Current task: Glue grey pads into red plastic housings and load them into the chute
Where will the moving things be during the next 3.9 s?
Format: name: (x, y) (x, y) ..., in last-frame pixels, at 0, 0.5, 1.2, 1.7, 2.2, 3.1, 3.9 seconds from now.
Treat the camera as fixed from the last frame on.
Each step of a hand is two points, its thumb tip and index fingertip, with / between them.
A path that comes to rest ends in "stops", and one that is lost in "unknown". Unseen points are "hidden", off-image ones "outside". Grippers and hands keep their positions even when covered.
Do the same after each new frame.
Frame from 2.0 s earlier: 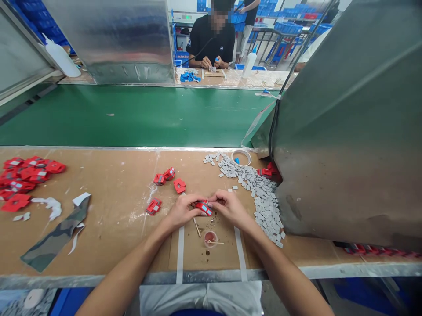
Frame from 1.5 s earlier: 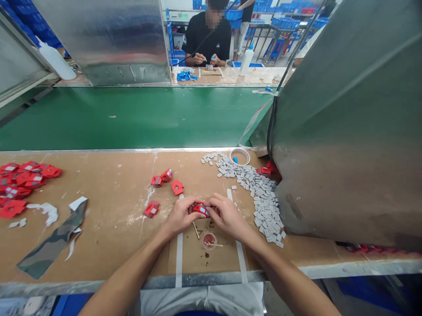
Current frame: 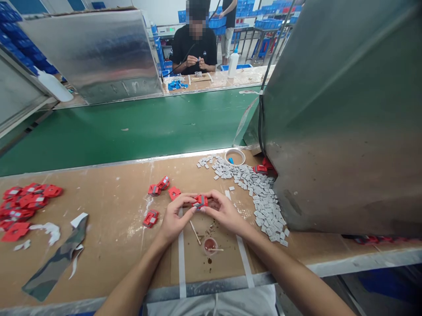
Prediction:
red plastic housing: (201, 201) (202, 206) (196, 203) (197, 208) (196, 209) (197, 207) (197, 203)
small grey pad: (202, 201) (201, 207) (196, 202) (196, 209) (195, 210) (196, 208) (198, 203)
left hand: (196, 208)/(198, 204) (196, 211)/(195, 213) (197, 208)/(198, 196) (199, 212)/(202, 204) (199, 213)/(201, 207) (198, 211)/(201, 203) (196, 205)/(196, 197)
right hand: (199, 210)/(199, 201) (200, 214)/(200, 209) (203, 204)/(199, 200) (203, 207)/(205, 212) (202, 209)/(204, 212) (202, 206)/(205, 212) (199, 212)/(198, 202)

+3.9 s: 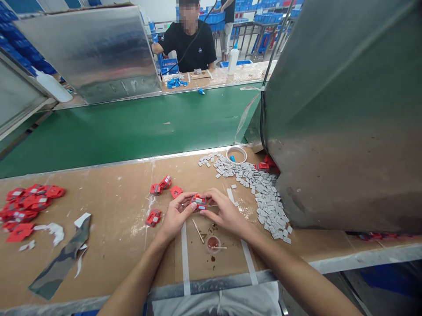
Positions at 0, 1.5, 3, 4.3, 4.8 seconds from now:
red plastic housing: (200, 202) (371, 257) (358, 236) stops
red plastic housing: (177, 191) (185, 197) (189, 205) (194, 209) (194, 208)
thin wooden glue stick: (218, 248) (218, 248) (218, 248) (226, 239) (204, 202)
left hand: (198, 203)/(198, 196) (190, 195)/(190, 188) (188, 198)/(191, 188) (203, 212)/(204, 198) (199, 207)/(195, 207)
right hand: (201, 211)/(200, 200) (366, 260)/(372, 255) (235, 256)/(231, 234) (234, 237)/(236, 241) (209, 200)/(212, 204)

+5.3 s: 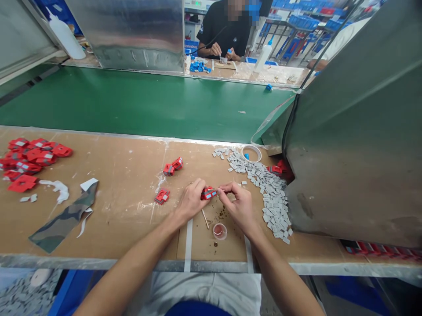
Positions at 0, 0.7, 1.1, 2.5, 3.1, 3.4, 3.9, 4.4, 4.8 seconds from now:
red plastic housing: (208, 193) (206, 190) (203, 185) (214, 191) stops
thin wooden glue stick: (215, 190) (226, 233) stops
left hand: (209, 194)/(206, 194) (208, 193)/(209, 190) (209, 190)/(207, 184) (216, 194)/(216, 185) (216, 197)/(217, 183) (218, 198)/(217, 185) (220, 197)/(217, 189) stops
right hand: (220, 189)/(220, 194) (229, 235)/(229, 239) (259, 182)/(256, 182) (231, 186)/(222, 180) (224, 190)/(223, 189) (222, 192)/(222, 192) (221, 191)/(221, 193) (222, 192)/(219, 196) (221, 191)/(218, 192)

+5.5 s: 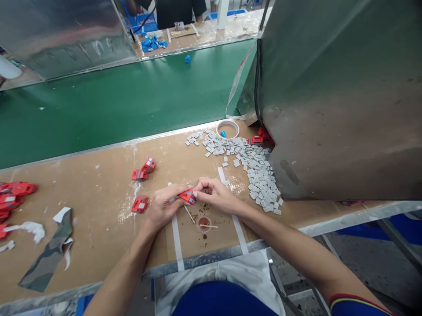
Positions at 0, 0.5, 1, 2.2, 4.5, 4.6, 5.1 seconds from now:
red plastic housing: (189, 197) (186, 190) (195, 184) (191, 185) (357, 192) (344, 197) (344, 197)
red plastic housing: (140, 205) (140, 205) (140, 205) (140, 205) (134, 190) (141, 184) (180, 188)
left hand: (188, 199)/(191, 191) (182, 195)/(185, 186) (188, 192)/(190, 188) (189, 194)/(189, 185) (137, 197)/(146, 185) (152, 199)/(152, 179) (186, 201)/(186, 183)
right hand: (190, 194)/(195, 197) (190, 193)/(186, 184) (191, 192)/(189, 181) (189, 192)/(190, 183) (367, 199)/(361, 197) (378, 211)/(366, 209) (229, 232)/(225, 210)

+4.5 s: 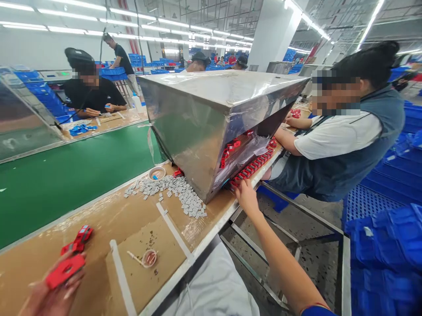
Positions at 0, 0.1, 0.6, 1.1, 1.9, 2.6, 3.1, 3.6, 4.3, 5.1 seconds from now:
red plastic housing: (237, 183) (232, 191) stops
red plastic housing: (65, 271) (74, 259) (123, 242) (124, 244) (129, 239) (138, 239) (135, 239) (132, 238) (132, 239) (139, 243)
thin wooden glue stick: (154, 261) (154, 261) (154, 261) (150, 260) (135, 232) (134, 231) (134, 231) (154, 258) stops
left hand: (67, 259)/(79, 249) (83, 254)/(85, 241) (125, 246)/(126, 232) (126, 246)/(126, 228) (130, 242)/(127, 235) (133, 241)/(132, 241) (132, 242)/(130, 240) (130, 242)/(129, 234) (128, 242)/(128, 227) (133, 246)/(135, 234)
right hand: (235, 185)/(235, 185) (236, 189)/(236, 191) (170, 252)/(164, 237) (149, 257)/(147, 263) (132, 228)/(140, 230) (128, 231)/(133, 233) (131, 228)/(138, 232) (151, 222)/(149, 220) (162, 199)/(161, 201) (134, 234)/(135, 236)

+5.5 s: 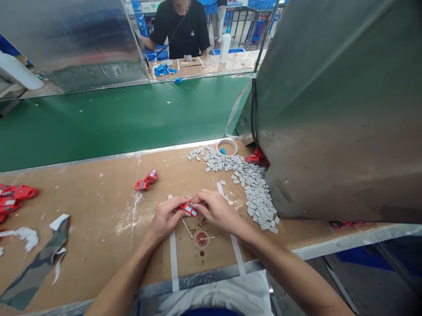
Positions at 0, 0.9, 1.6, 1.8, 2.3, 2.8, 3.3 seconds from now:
red plastic housing: (189, 209) (187, 216) (184, 199) (188, 199) (187, 199) (181, 201) (181, 204)
small grey pad: (193, 205) hidden (186, 197) (187, 198) (187, 199) (181, 201) (181, 204)
left hand: (187, 208)/(191, 202) (179, 213)/(190, 208) (184, 207)/(184, 199) (181, 203)/(183, 203) (182, 203)/(182, 200) (184, 206)/(184, 193) (185, 208)/(186, 198)
right hand: (195, 205)/(196, 210) (188, 214)/(192, 215) (185, 205)/(185, 197) (186, 204)/(186, 198) (186, 206)/(186, 200) (190, 201)/(186, 202) (189, 203)/(191, 211)

